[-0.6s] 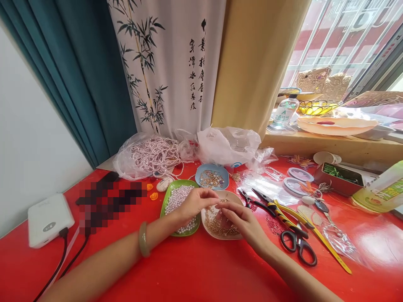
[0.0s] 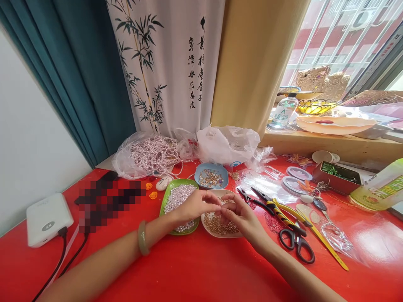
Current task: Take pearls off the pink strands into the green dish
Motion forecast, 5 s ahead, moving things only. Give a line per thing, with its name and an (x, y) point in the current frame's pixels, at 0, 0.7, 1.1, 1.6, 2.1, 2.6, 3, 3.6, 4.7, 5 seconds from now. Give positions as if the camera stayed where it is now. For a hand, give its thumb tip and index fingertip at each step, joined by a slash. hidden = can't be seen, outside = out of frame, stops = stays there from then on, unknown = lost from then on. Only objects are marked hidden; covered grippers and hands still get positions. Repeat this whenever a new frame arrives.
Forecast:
thin clear beading thread: (222, 204) (221, 203) (221, 203) (221, 198) (228, 194) (236, 178) (240, 175) (251, 168) (228, 184) (228, 183)
left hand: (223, 209)/(222, 208) (222, 202)/(221, 203) (221, 202)/(223, 204) (215, 197)/(215, 198) (220, 207)/(226, 201) (241, 184)/(241, 178) (239, 190)/(238, 189) (234, 192)/(232, 193) (229, 184)/(227, 181) (228, 183)/(226, 179)
right hand: (223, 208)/(224, 202) (220, 207)/(218, 212) (220, 207)/(216, 209) (228, 202)/(226, 205) (236, 194)/(234, 195) (241, 179)/(237, 180) (247, 164)/(245, 168) (289, 139)/(276, 140) (229, 187)/(225, 192) (230, 189)/(226, 193)

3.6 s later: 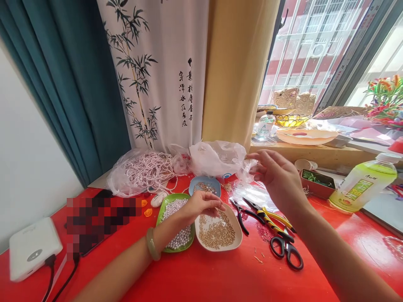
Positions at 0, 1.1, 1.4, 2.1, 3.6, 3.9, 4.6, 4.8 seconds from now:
thin clear beading thread: (236, 180) (217, 196) (217, 195) (219, 198) (235, 190) (236, 188) (231, 185) (232, 185)
left hand: (223, 203)/(222, 205) (218, 196)/(216, 194) (217, 195)/(216, 192) (219, 199)/(219, 197) (218, 215)/(218, 216) (216, 211)/(216, 212) (201, 207)/(204, 209) (201, 209)/(204, 211)
right hand: (260, 156)/(252, 156) (218, 199)/(215, 204) (219, 201)/(216, 205) (218, 201)/(215, 206) (255, 173)/(251, 173) (260, 172)/(256, 171) (252, 176)/(249, 174) (251, 176)/(248, 175)

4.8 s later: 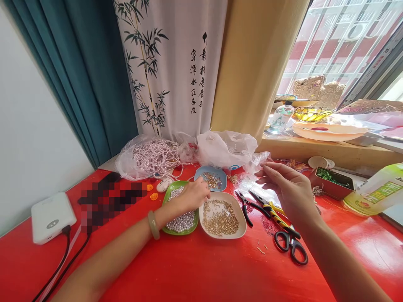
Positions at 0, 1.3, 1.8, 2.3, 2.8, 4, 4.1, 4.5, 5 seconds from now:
thin clear beading thread: (242, 176) (244, 178) (232, 186) (228, 184) (231, 183) (224, 190) (218, 192) (222, 194) (222, 193)
left hand: (207, 198)/(209, 200) (216, 225)/(216, 224) (223, 196)/(223, 195) (223, 186)/(219, 185) (223, 188)/(219, 187) (205, 201)/(206, 206) (205, 202)/(207, 207) (219, 193)/(219, 192) (217, 189)/(217, 188)
right hand: (266, 168)/(261, 167) (256, 172)/(252, 172) (241, 180)/(237, 181) (235, 183)/(234, 187) (243, 178)/(240, 181) (231, 186)/(231, 191) (225, 193)/(224, 197) (223, 199)/(225, 206) (224, 204)/(226, 210)

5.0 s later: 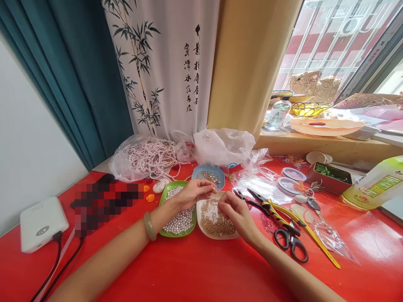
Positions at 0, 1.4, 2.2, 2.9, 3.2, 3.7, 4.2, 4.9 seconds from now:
left hand: (214, 188)/(214, 187) (215, 190)/(214, 189) (216, 191)/(213, 188) (217, 195)/(215, 193) (215, 193)/(214, 190) (217, 196)/(216, 193) stops
right hand: (221, 204)/(223, 210) (221, 205)/(223, 212) (220, 204)/(222, 209) (221, 207)/(223, 212) (221, 204)/(222, 210) (218, 199)/(218, 206) stops

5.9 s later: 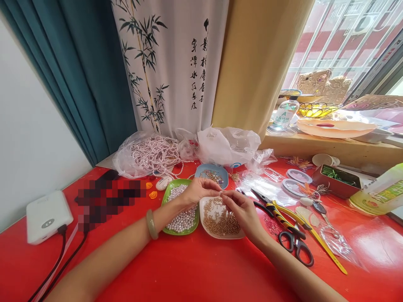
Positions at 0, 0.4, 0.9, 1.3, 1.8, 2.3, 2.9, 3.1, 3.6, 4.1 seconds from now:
thin clear beading thread: (222, 193) (222, 193) (216, 184) (207, 170) (206, 172) (203, 172) (207, 172) (211, 171) (213, 175) (221, 178)
left hand: (222, 194)/(220, 191) (223, 195)/(222, 193) (212, 168)/(210, 173) (180, 146)/(178, 147) (175, 148)/(175, 147) (174, 149)/(174, 147) (176, 151)/(176, 150) (181, 155)/(180, 154) (185, 161)/(187, 159) (192, 166)/(193, 165)
right hand: (224, 197)/(220, 198) (221, 197)/(221, 197) (224, 193)/(223, 199) (230, 191)/(227, 194) (230, 192)/(227, 198) (231, 197)/(224, 195) (234, 190)/(230, 195) (244, 187)/(238, 190) (245, 192)/(242, 195) (251, 194)/(252, 196)

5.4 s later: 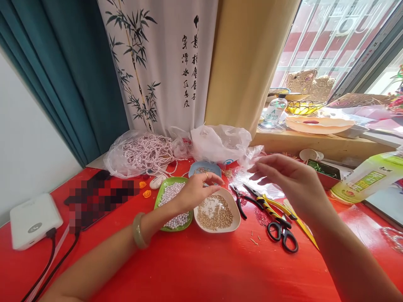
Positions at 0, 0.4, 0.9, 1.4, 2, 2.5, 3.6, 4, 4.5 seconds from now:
thin clear beading thread: (239, 175) (250, 171) (243, 173) (247, 170) (248, 166) (235, 176) (214, 186) stops
left hand: (221, 187)/(225, 183) (236, 189)/(240, 190) (214, 195)/(221, 189) (209, 194)/(212, 191) (211, 205)/(212, 205) (215, 219)/(214, 221) (209, 187)/(208, 185) stops
right hand: (256, 166)/(255, 169) (282, 147)/(282, 151) (270, 158)/(270, 157) (273, 159)/(273, 158) (263, 157)/(263, 158) (240, 170)/(240, 174) (221, 186)/(219, 189) (218, 191)/(217, 197) (217, 191)/(216, 197)

